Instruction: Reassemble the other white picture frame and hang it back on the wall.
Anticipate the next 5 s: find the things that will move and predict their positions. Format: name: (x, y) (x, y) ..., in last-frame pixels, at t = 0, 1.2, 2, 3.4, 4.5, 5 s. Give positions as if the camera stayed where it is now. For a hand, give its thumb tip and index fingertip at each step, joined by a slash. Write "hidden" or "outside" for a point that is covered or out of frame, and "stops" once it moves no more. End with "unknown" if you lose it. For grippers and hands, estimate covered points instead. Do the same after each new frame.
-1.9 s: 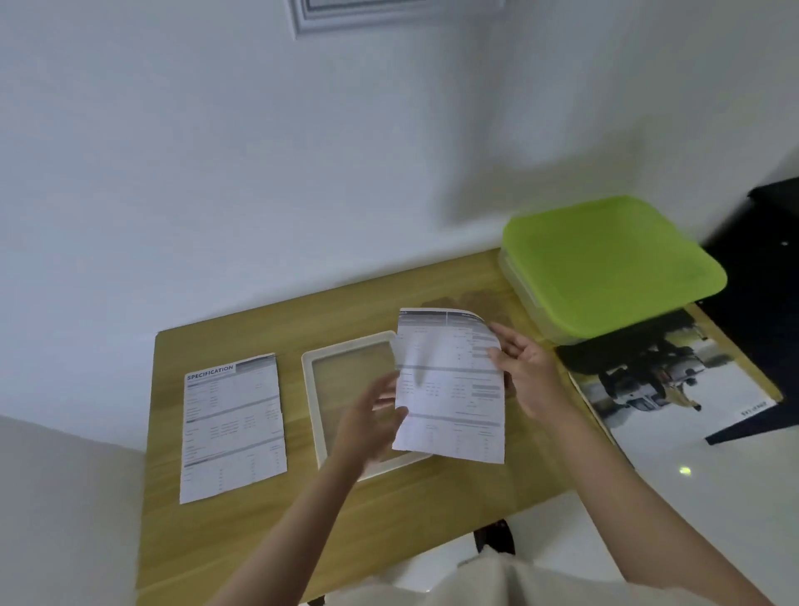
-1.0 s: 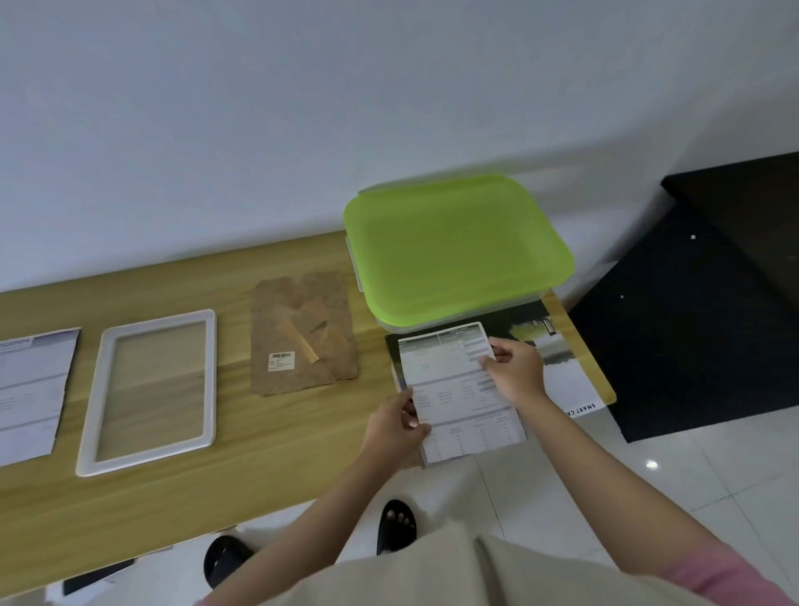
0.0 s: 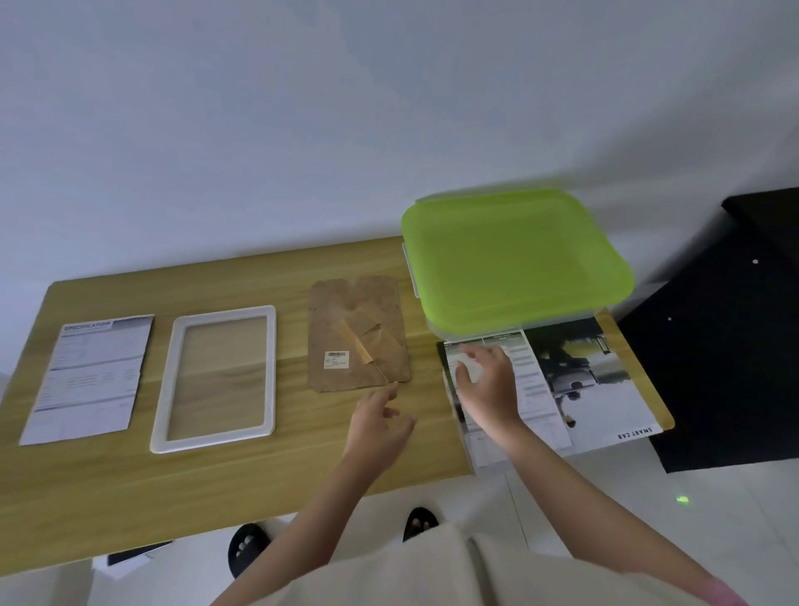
truck picture sheet with specifications on its back: (91, 377) (58, 373) (145, 376) (111, 359) (111, 359) hidden
brown frame backing board: (357, 332) (357, 332) (357, 332) (353, 332) (241, 376) (220, 376)
left hand: (415, 413)/(396, 381) (45, 417)/(43, 405) (166, 418)/(173, 395) (314, 372)/(305, 358) (188, 419)/(174, 393) (165, 419)/(159, 393)
right hand: (459, 365)/(459, 349) (118, 375)/(131, 350) (250, 382)/(255, 349) (378, 350)/(402, 331) (264, 392)/(295, 355) (233, 395)/(252, 369)

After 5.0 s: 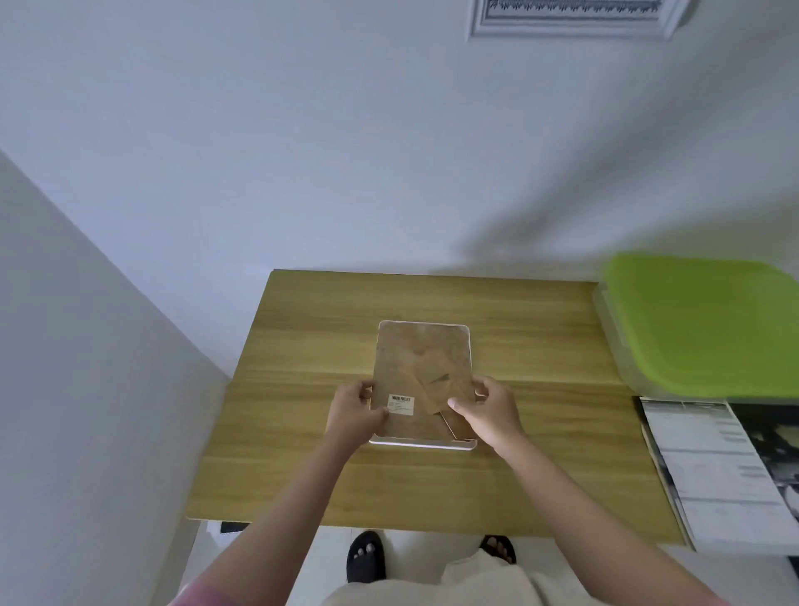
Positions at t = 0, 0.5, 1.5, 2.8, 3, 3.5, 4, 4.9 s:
truck picture sheet with specifications on its back: hidden hidden hidden (518, 273) (581, 247) outside outside outside
small white picture frame: (423, 385) (421, 383) (429, 372) (523, 271) (596, 245) outside outside outside
left hand: (387, 411)/(377, 386) (379, 416)/(378, 381) (381, 413)/(389, 372) (445, 218)/(446, 187) (502, 189)/(505, 161) outside outside outside
right hand: (450, 403)/(461, 382) (453, 415)/(465, 384) (459, 397)/(476, 369) (594, 268)/(618, 222) (662, 241)/(694, 191) outside unknown

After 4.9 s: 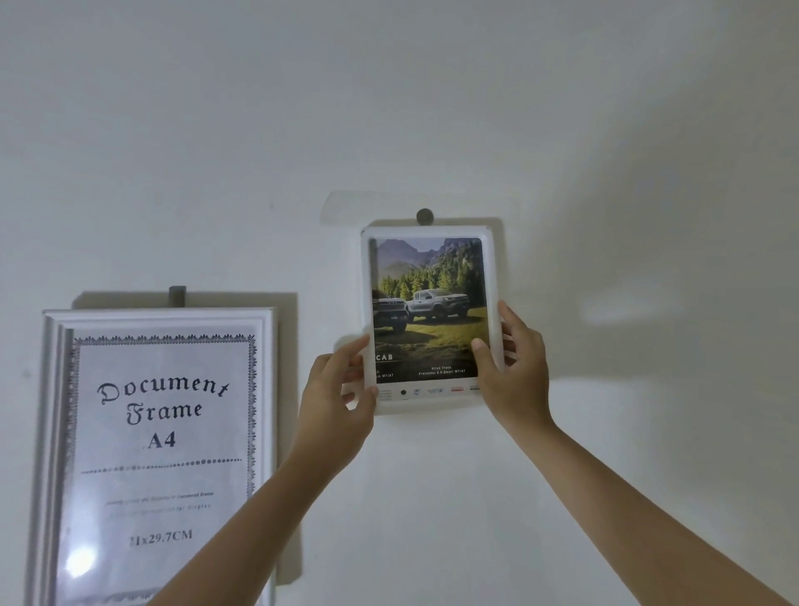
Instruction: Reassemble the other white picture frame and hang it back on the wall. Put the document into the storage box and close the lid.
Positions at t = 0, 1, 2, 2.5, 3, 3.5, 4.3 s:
left hand: (372, 387)/(373, 337) outside outside unknown
right hand: (477, 340)/(501, 301) outside outside outside unknown

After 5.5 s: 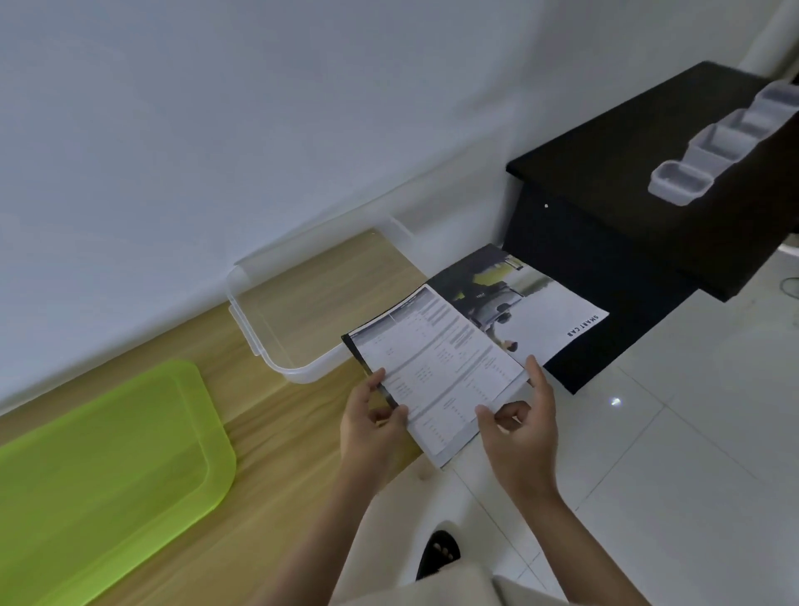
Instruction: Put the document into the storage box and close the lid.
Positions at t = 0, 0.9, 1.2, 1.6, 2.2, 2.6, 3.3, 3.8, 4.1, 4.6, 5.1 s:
white printed table sheet: (436, 370) (315, 303) stops
green storage box lid: (94, 494) (94, 494) (94, 494) (94, 494) (94, 494) (117, 486) (162, 399) (331, 285) (349, 283) (342, 293) (341, 293)
car brochure: (499, 325) (364, 277) stops
left hand: (403, 408)/(383, 373) (278, 316)/(274, 303) (280, 314)/(281, 309) (271, 305)/(250, 290) (55, 512)/(7, 521) (2, 574)/outside (63, 501)/outside (266, 350)/(220, 318) (294, 336)/(256, 310) (296, 349)/(252, 325) (296, 350)/(253, 325)
right hand: (478, 410)/(525, 359) (349, 316)/(359, 298) (345, 309)/(363, 304) (325, 302)/(338, 295) (188, 421)/(202, 384) (170, 451)/(193, 401) (222, 356)/(230, 302) (378, 248)/(395, 223) (402, 246)/(413, 222) (397, 260)/(403, 232) (395, 259)/(401, 234)

